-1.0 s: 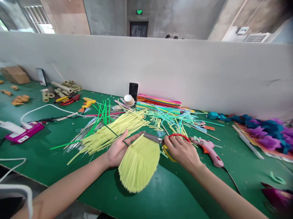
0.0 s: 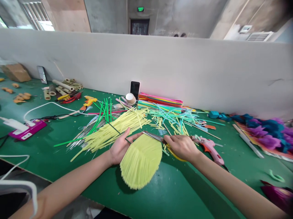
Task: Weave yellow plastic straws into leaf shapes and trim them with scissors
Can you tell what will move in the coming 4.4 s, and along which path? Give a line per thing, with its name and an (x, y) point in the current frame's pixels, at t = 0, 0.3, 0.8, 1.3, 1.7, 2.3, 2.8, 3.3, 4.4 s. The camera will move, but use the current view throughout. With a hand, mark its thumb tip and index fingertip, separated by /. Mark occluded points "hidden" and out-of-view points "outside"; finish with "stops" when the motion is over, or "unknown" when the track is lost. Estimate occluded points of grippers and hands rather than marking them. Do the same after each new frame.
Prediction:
yellow woven leaf with green stem: (141, 161) (141, 165) (134, 182) (132, 180) (130, 180) (129, 181) (128, 181) (129, 181) (140, 138)
scissors with red and yellow handles: (167, 142) (174, 142) (175, 151) stops
left hand: (131, 129)/(145, 134) (134, 133)/(147, 137) (142, 148)/(146, 153) (141, 146)/(145, 149) (142, 146)/(146, 148) (142, 147)/(146, 148) (142, 147)/(146, 148) (142, 146)/(147, 148) (140, 144)/(143, 137)
right hand: (168, 140)/(168, 142) (170, 142)/(176, 141) (155, 152)/(154, 158) (150, 156)/(151, 159) (150, 159)/(151, 160) (150, 160)/(150, 161) (150, 164)/(150, 164) (151, 163)/(153, 163) (158, 146)/(155, 145)

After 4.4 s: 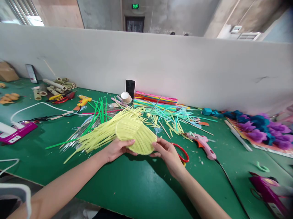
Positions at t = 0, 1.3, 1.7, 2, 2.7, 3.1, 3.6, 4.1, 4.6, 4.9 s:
yellow woven leaf with green stem: (136, 136) (136, 137) (136, 138) (136, 138) (136, 139) (135, 140) (133, 144) (134, 153) (137, 148) (138, 139)
left hand: (135, 142)/(139, 135) (136, 142)/(139, 135) (136, 142)/(139, 136) (136, 143)/(139, 137) (136, 142)/(138, 137) (134, 141)/(139, 135) (130, 132)/(137, 135) (135, 148)/(140, 140) (136, 147)/(141, 137) (129, 131)/(133, 127)
right hand: (153, 143)/(151, 142) (150, 146)/(149, 145) (151, 145)/(152, 147) (149, 147)/(149, 148) (151, 145)/(152, 149) (148, 147)/(148, 150) (155, 159)/(151, 142) (151, 148)/(147, 146) (154, 142)/(145, 150) (151, 147)/(145, 149)

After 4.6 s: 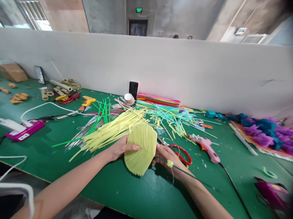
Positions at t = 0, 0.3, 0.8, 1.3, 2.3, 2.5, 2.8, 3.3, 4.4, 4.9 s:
yellow woven leaf with green stem: (140, 149) (141, 140) (147, 143) (146, 151) (144, 153) (141, 156) (142, 155) (141, 151) (147, 139) (146, 137)
left hand: (140, 148)/(144, 138) (132, 132)/(137, 128) (134, 133)/(137, 129) (139, 142)/(142, 138) (140, 143)/(140, 140) (140, 143)/(138, 141) (140, 143)/(138, 141) (138, 139)/(137, 138) (143, 143)/(143, 142) (141, 138)/(141, 137)
right hand: (157, 143)/(149, 151) (154, 148)/(148, 150) (158, 144)/(152, 144) (155, 145)/(151, 141) (154, 147)/(148, 145) (151, 147)/(145, 146) (152, 144)/(146, 146) (153, 144)/(149, 145) (156, 141)/(151, 139) (155, 143)/(150, 139)

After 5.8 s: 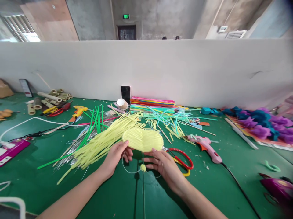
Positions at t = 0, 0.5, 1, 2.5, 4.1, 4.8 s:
yellow woven leaf with green stem: (143, 140) (137, 139) (148, 151) stops
scissors with red and yellow handles: (174, 155) (191, 155) (193, 153) stops
single yellow fuzzy straw: hidden hidden hidden hidden (213, 166) (184, 175)
left hand: (129, 141)/(132, 151) (126, 139)/(128, 147) (130, 147)/(127, 152) (114, 134)/(115, 134) (134, 153)/(130, 160) (137, 161)/(137, 164)
right hand: (152, 148)/(147, 151) (168, 140)/(167, 135) (163, 144)/(162, 138) (161, 147)/(159, 141) (236, 161)/(219, 162) (203, 169)/(196, 172)

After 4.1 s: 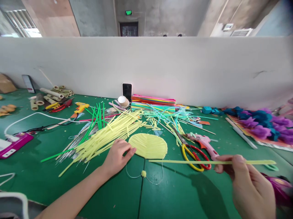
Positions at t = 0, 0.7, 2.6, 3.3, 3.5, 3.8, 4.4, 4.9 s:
single yellow fuzzy straw: (212, 162) (183, 171) (150, 146) (141, 152) (139, 154) (138, 155) (140, 155) (142, 153)
left hand: (135, 149)/(130, 156) (137, 156)/(137, 160) (155, 125)/(148, 138) (154, 127)/(146, 138) (152, 136)/(149, 136) (148, 130)/(148, 133) (139, 140)/(132, 145) (145, 140)/(138, 144)
right hand: (235, 158)/(218, 159) (202, 165)/(194, 169) (148, 151)/(148, 154) (145, 142)/(141, 148) (146, 141)/(141, 149) (145, 141)/(141, 147) (144, 139)/(151, 147) (148, 140)/(146, 135)

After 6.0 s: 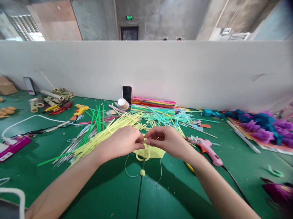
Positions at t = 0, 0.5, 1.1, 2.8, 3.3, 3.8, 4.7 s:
single yellow fuzzy straw: (143, 158) (143, 159) (144, 160) (146, 154) (145, 153) (147, 153) (150, 145)
left hand: (147, 147)/(138, 150) (148, 146)/(140, 149) (147, 146)/(140, 149) (147, 168)/(145, 155) (147, 167)/(147, 159) unknown
right hand: (147, 141)/(145, 140) (146, 142)/(146, 141) (146, 142)/(145, 143) (150, 140)/(148, 141) (152, 141)/(147, 142) (151, 141)/(150, 142) (150, 163)/(147, 163)

